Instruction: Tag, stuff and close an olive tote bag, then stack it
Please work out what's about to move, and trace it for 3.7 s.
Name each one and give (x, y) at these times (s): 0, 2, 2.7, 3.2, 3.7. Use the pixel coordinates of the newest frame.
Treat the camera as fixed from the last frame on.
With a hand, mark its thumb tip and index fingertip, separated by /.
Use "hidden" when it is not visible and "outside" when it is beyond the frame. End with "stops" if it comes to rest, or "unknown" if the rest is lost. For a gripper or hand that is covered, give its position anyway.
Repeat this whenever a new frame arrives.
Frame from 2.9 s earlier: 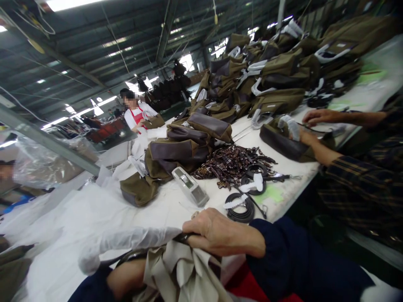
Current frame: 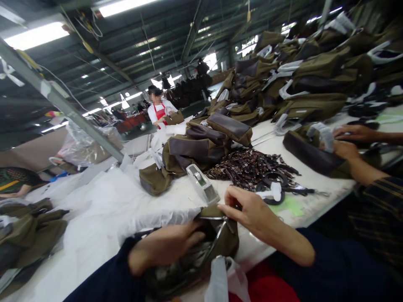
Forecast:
olive tote bag with white-wrapped handles: (192, 250) (191, 258) (177, 260) (169, 263) (165, 268)
right hand: (222, 205)/(231, 209) (212, 241)/(211, 233) unknown

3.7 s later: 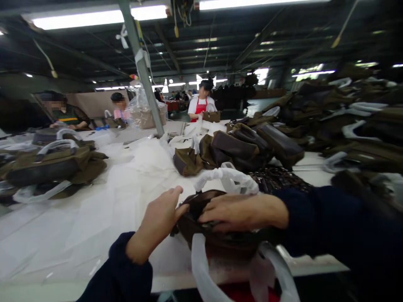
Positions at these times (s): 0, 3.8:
olive tote bag with white-wrapped handles: (220, 231) (223, 221)
left hand: (187, 203)/(186, 198) (178, 217)/(185, 219)
right hand: (217, 230)/(210, 229) (274, 206)/(270, 202)

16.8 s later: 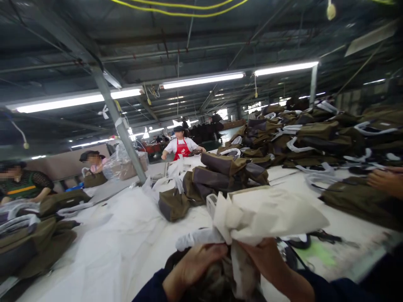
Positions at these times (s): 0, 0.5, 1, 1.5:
olive tote bag with white-wrapped handles: (211, 277) (210, 277) (209, 277) (211, 263)
crumpled off-white stuffing paper: hidden (222, 281) (211, 259) (228, 243)

